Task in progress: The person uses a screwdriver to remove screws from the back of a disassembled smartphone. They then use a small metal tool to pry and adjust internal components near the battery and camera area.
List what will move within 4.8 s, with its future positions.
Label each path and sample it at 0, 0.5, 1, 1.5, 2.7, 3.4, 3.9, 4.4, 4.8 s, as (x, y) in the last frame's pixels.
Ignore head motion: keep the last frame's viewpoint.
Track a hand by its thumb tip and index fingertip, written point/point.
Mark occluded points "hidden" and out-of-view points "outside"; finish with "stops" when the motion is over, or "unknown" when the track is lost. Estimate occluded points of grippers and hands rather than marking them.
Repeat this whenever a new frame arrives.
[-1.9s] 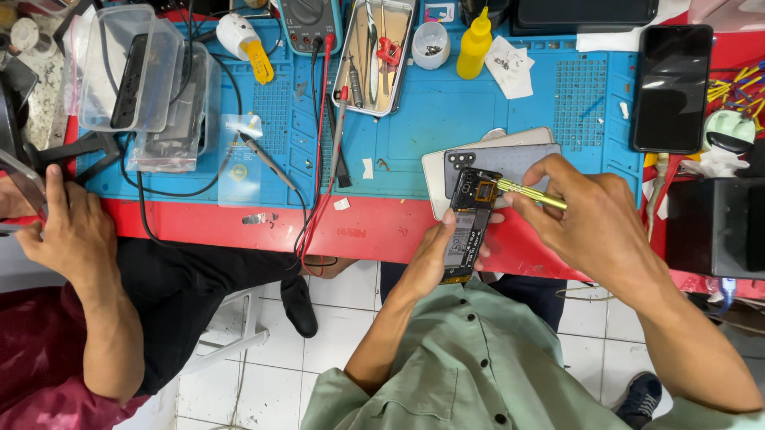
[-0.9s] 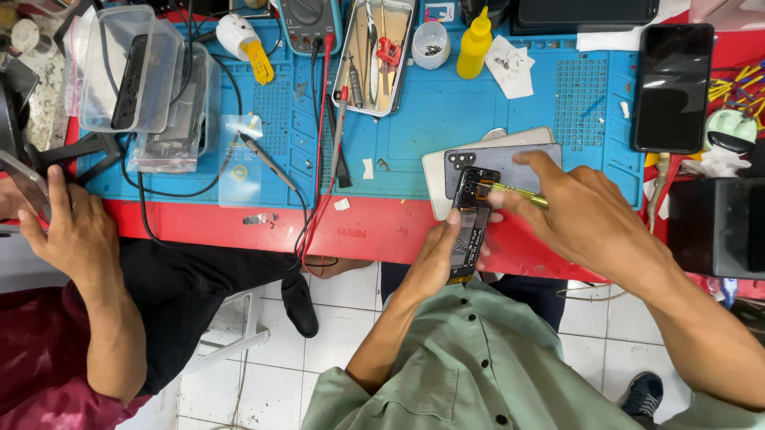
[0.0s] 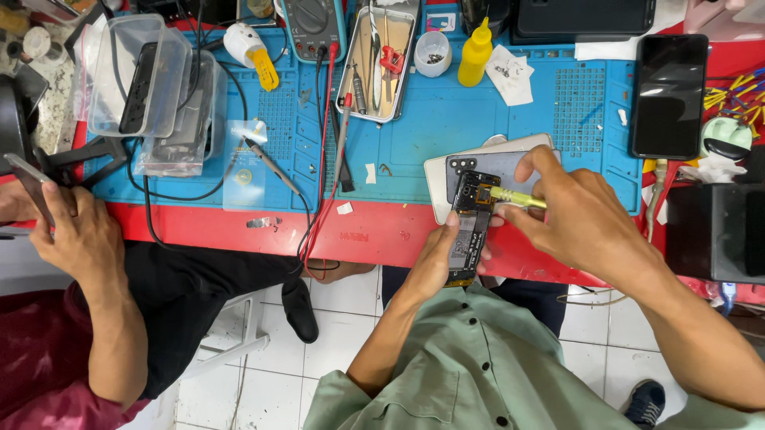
yellow-green screwdriver: (516, 197) (517, 198) (521, 192) (519, 192) (522, 189) (525, 187) (504, 214) (501, 215) (494, 216)
left hand: (451, 212)/(497, 222) (452, 212)/(498, 222) (450, 213)/(498, 223) (457, 216)/(498, 227) (455, 216)/(498, 229) (451, 209)/(497, 222) (442, 207)/(487, 226) (445, 208)/(488, 231) (443, 210)/(487, 238)
right hand: (506, 212)/(523, 179) (504, 212)/(529, 179) (504, 195)/(521, 187) (515, 181)/(553, 216) (508, 191)/(536, 187) (512, 202)/(532, 175) (493, 217)/(495, 212) (490, 218)/(495, 216) (490, 238)/(503, 200)

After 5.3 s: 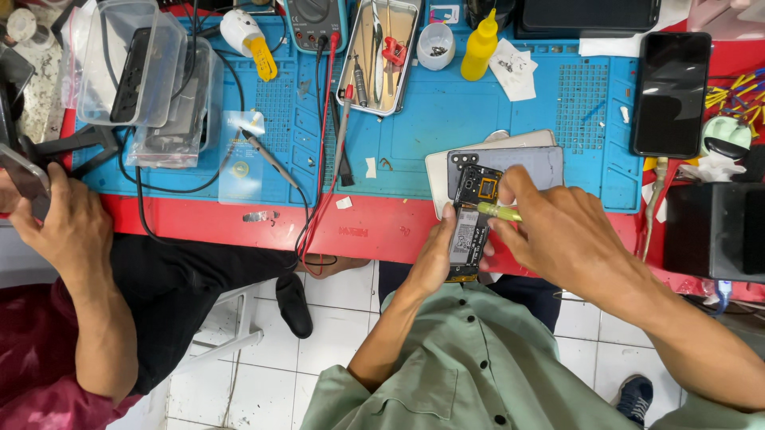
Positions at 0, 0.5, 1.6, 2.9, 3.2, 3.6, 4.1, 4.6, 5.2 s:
disassembled black smartphone: (471, 223) (470, 222) (467, 219) (470, 222) (472, 221) (472, 217) (471, 217) (469, 216) (457, 211)
yellow-green screwdriver: (502, 213) (504, 210) (510, 209) (505, 210) (505, 210) (511, 204) (509, 204) (507, 205) (541, 196)
left hand: (448, 206)/(492, 234) (447, 205)/(491, 227) (439, 201)/(487, 219) (453, 209)/(488, 238) (450, 206)/(494, 220) (449, 203)/(496, 219) (446, 202)/(492, 219) (444, 202)/(490, 217) (424, 192)/(485, 186)
right hand: (500, 224)/(512, 199) (492, 213)/(519, 210) (495, 218)/(513, 207) (526, 214)/(508, 214) (496, 210)/(527, 204) (498, 220)/(518, 188) (501, 215)/(522, 189) (494, 215)/(523, 204) (537, 197)/(538, 194)

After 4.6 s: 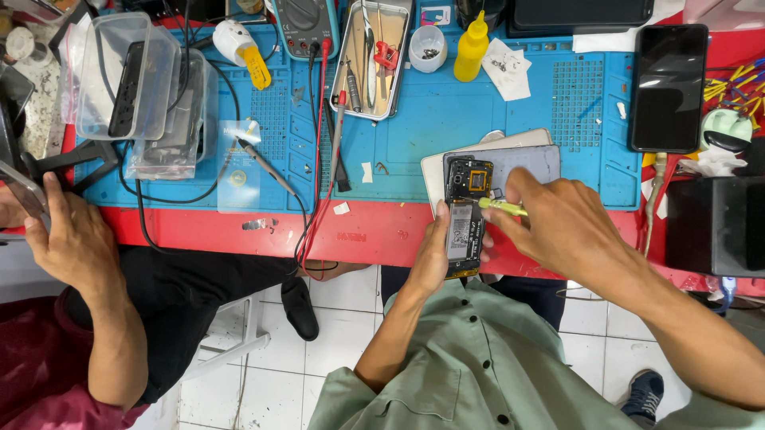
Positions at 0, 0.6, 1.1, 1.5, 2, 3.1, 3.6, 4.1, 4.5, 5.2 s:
disassembled black smartphone: (466, 217) (454, 213) (429, 185) (429, 170) (444, 171) (438, 164) (436, 165) (423, 161) stops
yellow-green screwdriver: (504, 207) (538, 197) (534, 229) (518, 223) (506, 213) (514, 204) stops
left hand: (441, 204)/(489, 218) (420, 195)/(482, 187) (414, 181)/(456, 169) (410, 159)/(461, 154) (449, 176)/(479, 165) (431, 166)/(472, 151) (425, 166)/(468, 148) (408, 163)/(448, 141) stops
right hand: (491, 217)/(520, 205) (534, 198)/(535, 195) (516, 232)/(517, 222) (508, 219)/(502, 217) (514, 206)/(526, 235) (503, 222)/(520, 190) (512, 214)/(522, 187) (515, 214)/(516, 203) (513, 207)/(516, 207) (515, 199)/(519, 220)

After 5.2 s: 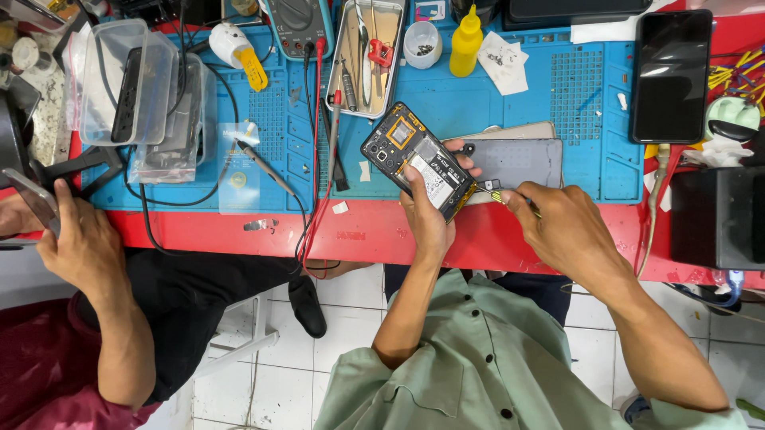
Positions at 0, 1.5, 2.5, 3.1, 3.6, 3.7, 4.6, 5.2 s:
disassembled black smartphone: (420, 161) (422, 151) (429, 153) (428, 154) (429, 152) (427, 155) (427, 155) (435, 161)
yellow-green screwdriver: (514, 201) (517, 185) (514, 181) (512, 183) (518, 185) (521, 186) (516, 202) (517, 199)
left hand: (401, 164)/(445, 143) (422, 158)/(450, 137) (437, 161)/(463, 140) (434, 162)/(455, 142) (432, 160)/(456, 140) (431, 162)/(450, 142) (421, 160)/(454, 139) (438, 167)/(462, 146)
right hand: (512, 197)/(516, 217) (510, 183)/(526, 191) (499, 174)/(536, 200) (509, 171)/(534, 191) (497, 186)/(520, 155) (505, 183)/(539, 195) (507, 211)/(513, 202) (506, 200)/(524, 211)

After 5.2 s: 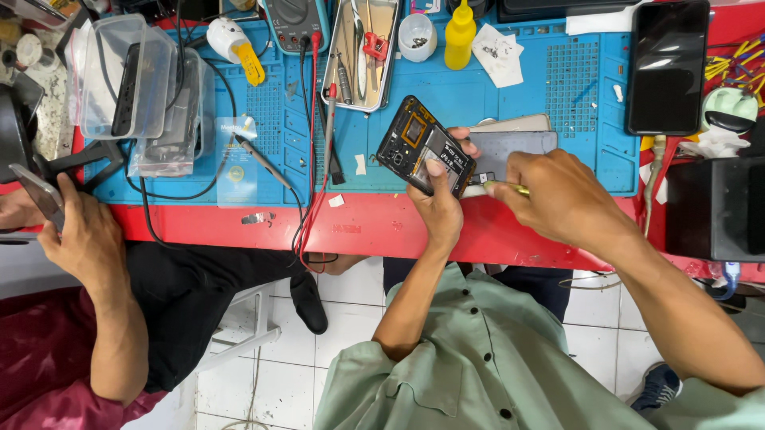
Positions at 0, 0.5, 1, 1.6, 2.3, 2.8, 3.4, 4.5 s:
left hand: (430, 156)/(454, 136) (425, 154)/(454, 131) (407, 154)/(440, 128) (435, 160)/(455, 138) (430, 154)/(453, 131) stops
right hand: (499, 190)/(517, 201) (500, 197)/(512, 184) (501, 186)/(507, 199) (493, 189)/(510, 186) (501, 177)/(512, 187) (495, 175)/(517, 192) (502, 191)/(506, 179) (494, 198)/(505, 178)

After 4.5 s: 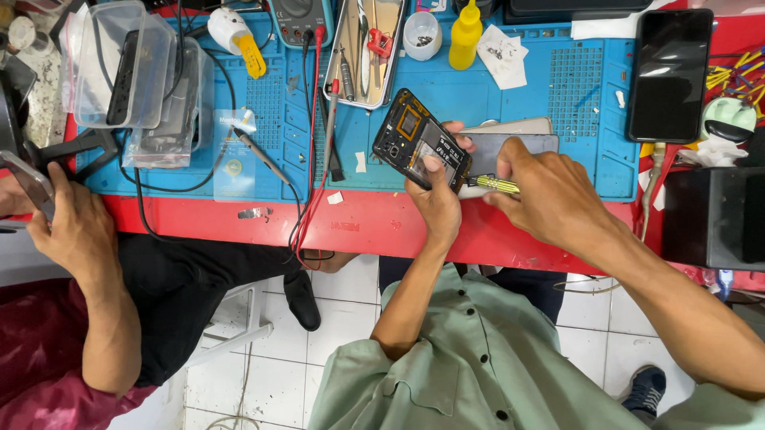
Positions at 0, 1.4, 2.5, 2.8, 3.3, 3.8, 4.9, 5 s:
yellow-green screwdriver: (500, 185) (505, 189) (504, 198) stops
left hand: (428, 156)/(451, 133) (417, 164)/(450, 137) (394, 173)/(427, 128) (396, 174)/(429, 129) (397, 175)/(443, 134) (398, 175)/(437, 130) (388, 173)/(418, 120) (388, 172)/(419, 120)
right hand: (495, 201)/(506, 181) (495, 201)/(507, 170) (496, 207)/(502, 200) (495, 201)/(506, 209) (495, 208)/(499, 186) (498, 210)/(507, 187) (494, 191)/(509, 212) (495, 209)/(507, 187)

